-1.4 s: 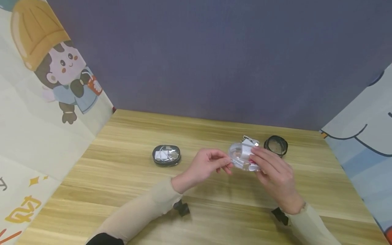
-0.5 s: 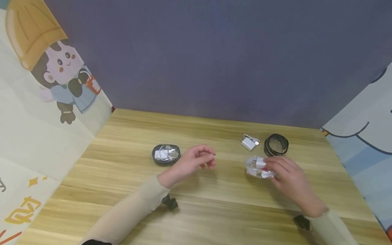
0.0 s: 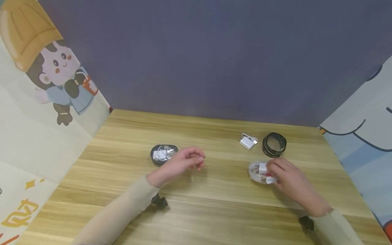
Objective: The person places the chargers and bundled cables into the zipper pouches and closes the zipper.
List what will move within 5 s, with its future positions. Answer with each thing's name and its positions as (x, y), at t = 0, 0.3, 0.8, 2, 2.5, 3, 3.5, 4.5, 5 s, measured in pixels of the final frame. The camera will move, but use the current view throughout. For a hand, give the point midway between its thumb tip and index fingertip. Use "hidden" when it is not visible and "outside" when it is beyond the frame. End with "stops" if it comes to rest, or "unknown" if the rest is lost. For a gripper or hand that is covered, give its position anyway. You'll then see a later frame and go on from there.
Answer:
left hand: (206, 160) (205, 163) (206, 163) (217, 154) (233, 140) (244, 133) (245, 132) (247, 137) (248, 137)
right hand: (275, 176) (273, 184) (272, 189) (281, 164) (281, 144) (274, 142) stops

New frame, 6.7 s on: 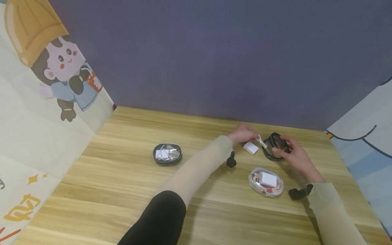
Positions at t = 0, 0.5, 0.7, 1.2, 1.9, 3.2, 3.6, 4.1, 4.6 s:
bundled white cable: (263, 143) (268, 144) (269, 145) (270, 147) (272, 152) (272, 152) (272, 152) hidden hidden
white charger plug: (251, 148) (251, 148) (251, 148) (251, 148) (252, 149) (255, 145) (263, 144) (269, 149) (268, 151)
left hand: (262, 139) (269, 140) (272, 139) (271, 140) (261, 144) (256, 145) (265, 144) (271, 147) (270, 147)

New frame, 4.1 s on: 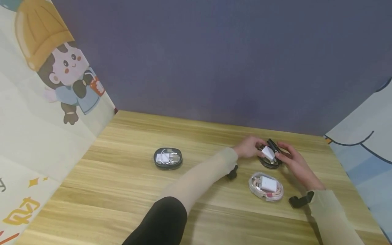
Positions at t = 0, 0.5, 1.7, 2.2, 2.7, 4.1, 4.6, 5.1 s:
black zipper pouch with clear window: (271, 154) (270, 154) (269, 155) (269, 155) (272, 155) (279, 151) (274, 152) (280, 147)
bundled white cable: hidden hidden hidden (268, 150) (272, 149) hidden hidden (281, 141)
white charger plug: (268, 153) (268, 155) (268, 155) (267, 156) (271, 157) (277, 151) (274, 150) (275, 148)
left hand: (270, 152) (270, 151) (249, 140) stops
right hand: (281, 148) (279, 150) (275, 150) (274, 155) (277, 154) (284, 149) (280, 149) (281, 148)

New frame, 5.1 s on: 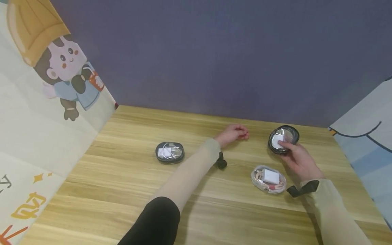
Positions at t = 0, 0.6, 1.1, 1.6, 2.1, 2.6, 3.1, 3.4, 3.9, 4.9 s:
black zipper pouch with clear window: (284, 140) (272, 144) (256, 165) (254, 168) (252, 156) (252, 157) (260, 151) (264, 152) (262, 155) (258, 156)
bundled white cable: (284, 134) (272, 138) (255, 160) (251, 162) (254, 148) (254, 151) (266, 147) hidden hidden hidden
white charger plug: (278, 141) (267, 149) (254, 172) (255, 176) (249, 160) (245, 159) (253, 155) (257, 157) (253, 161) hidden
left hand: (250, 133) (257, 131) (262, 145) (256, 150) (252, 141) (252, 144) (245, 154) (248, 166) (250, 163) (241, 157)
right hand: (284, 141) (273, 148) (259, 165) (256, 171) (253, 156) (254, 154) (261, 152) (266, 155) (264, 157) (261, 158)

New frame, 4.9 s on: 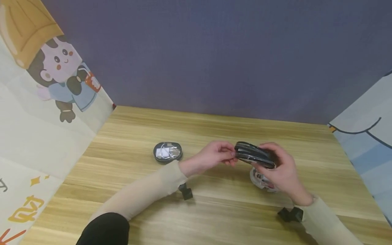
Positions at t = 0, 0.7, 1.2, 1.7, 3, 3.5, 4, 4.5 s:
black zipper pouch with clear window: (255, 155) (250, 162) (245, 166) (245, 166) (251, 162) stops
white charger plug: hidden hidden (239, 162) (239, 162) (246, 156) (246, 154) (245, 156) hidden
left hand: (239, 156) (234, 157) (233, 157) (232, 158) stops
right hand: (259, 157) (251, 165) (245, 171) (247, 172) (255, 164) (256, 162) (254, 163) (254, 165)

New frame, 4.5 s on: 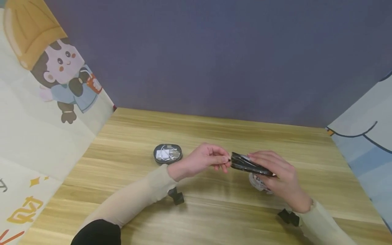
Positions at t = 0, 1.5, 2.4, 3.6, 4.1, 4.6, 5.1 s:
left hand: (232, 162) (231, 164) (236, 171) (233, 166) (235, 169) (239, 173) (237, 166)
right hand: (254, 166) (259, 168) (258, 166) (261, 171) (258, 173) (260, 167) (258, 168)

